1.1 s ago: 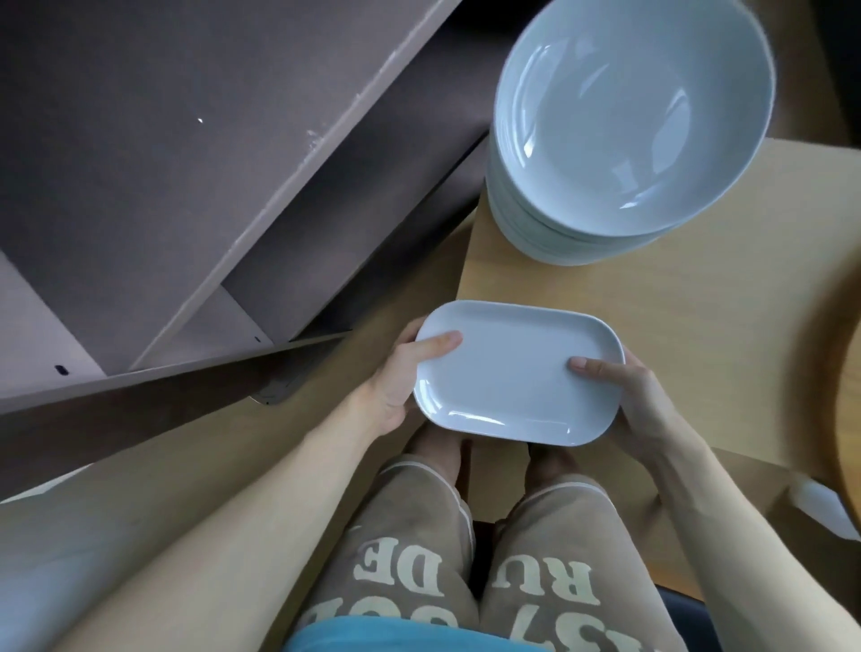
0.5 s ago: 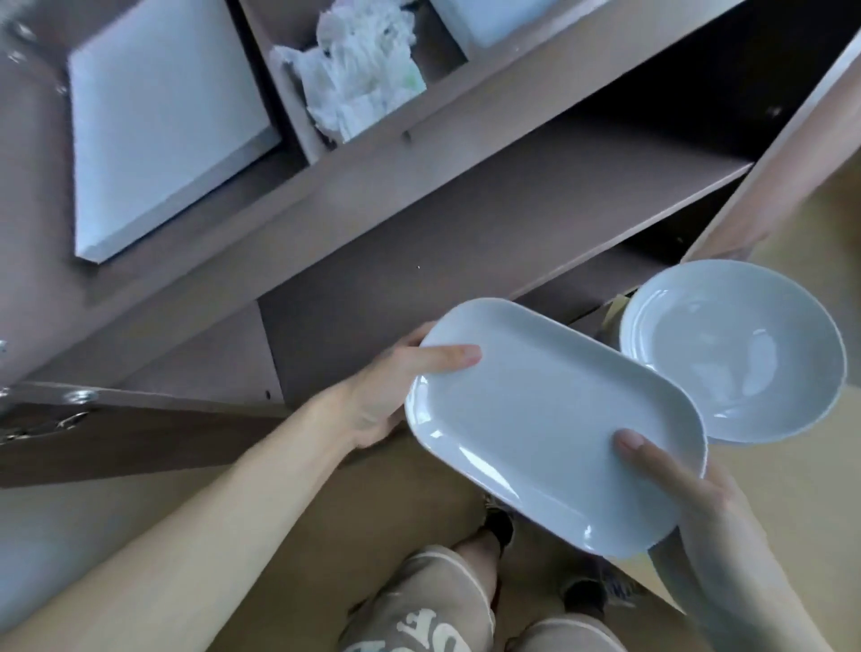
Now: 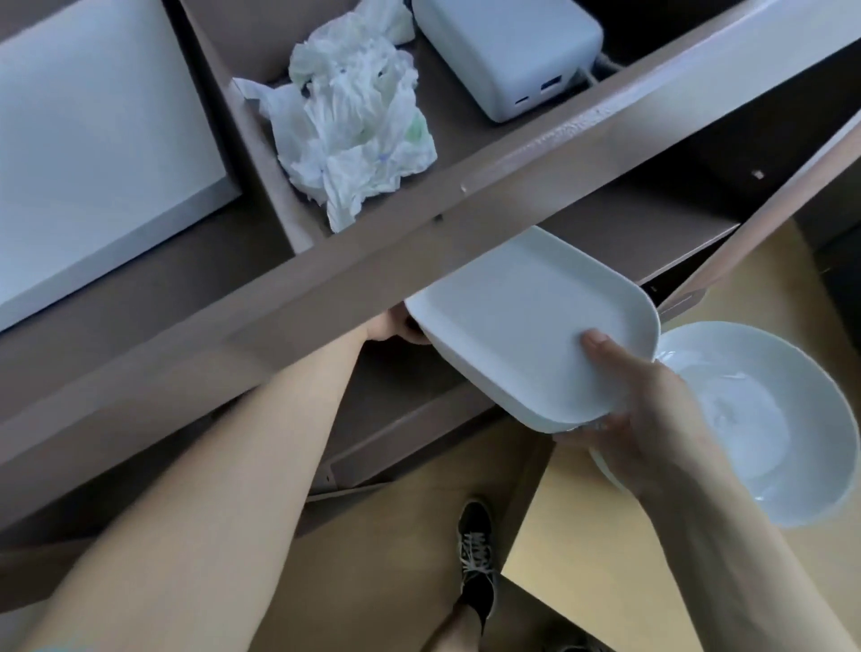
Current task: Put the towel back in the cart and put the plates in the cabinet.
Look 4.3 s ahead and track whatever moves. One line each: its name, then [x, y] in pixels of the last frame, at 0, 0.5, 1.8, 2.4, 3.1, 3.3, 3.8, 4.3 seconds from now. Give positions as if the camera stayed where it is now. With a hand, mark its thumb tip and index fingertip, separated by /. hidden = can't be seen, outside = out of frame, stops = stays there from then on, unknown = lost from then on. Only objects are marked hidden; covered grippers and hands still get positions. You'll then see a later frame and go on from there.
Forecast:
stack of white rectangular plates: [535, 327] [652, 169] stops
stack of white round plates: [747, 419] [747, 419] [733, 417] [726, 419] [612, 400] [505, 327] [472, 265] [471, 246]
right hand: [577, 337]/[582, 332] [568, 269]/[672, 230] [784, 442]/[772, 423] [794, 466]/[794, 401] [687, 430]/[681, 349] [573, 350]/[558, 286] [531, 208]/[520, 204] [736, 383]/[729, 353]

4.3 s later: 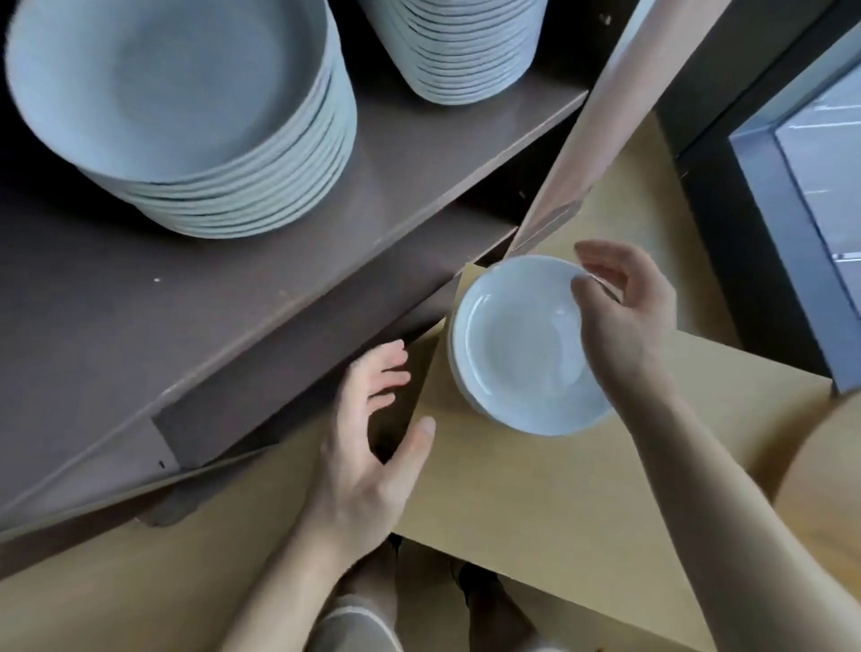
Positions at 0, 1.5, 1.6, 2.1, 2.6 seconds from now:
stack of white round plates: [531, 345] outside outside outside outside
left hand: [427, 421]/[401, 344] outside/[213, 580] outside/[107, 548] outside [71, 446]/outside
right hand: [582, 283]/[575, 249] [375, 503]/[310, 404] [273, 472]/[195, 371] outside/[53, 266] [47, 452]/[70, 224]

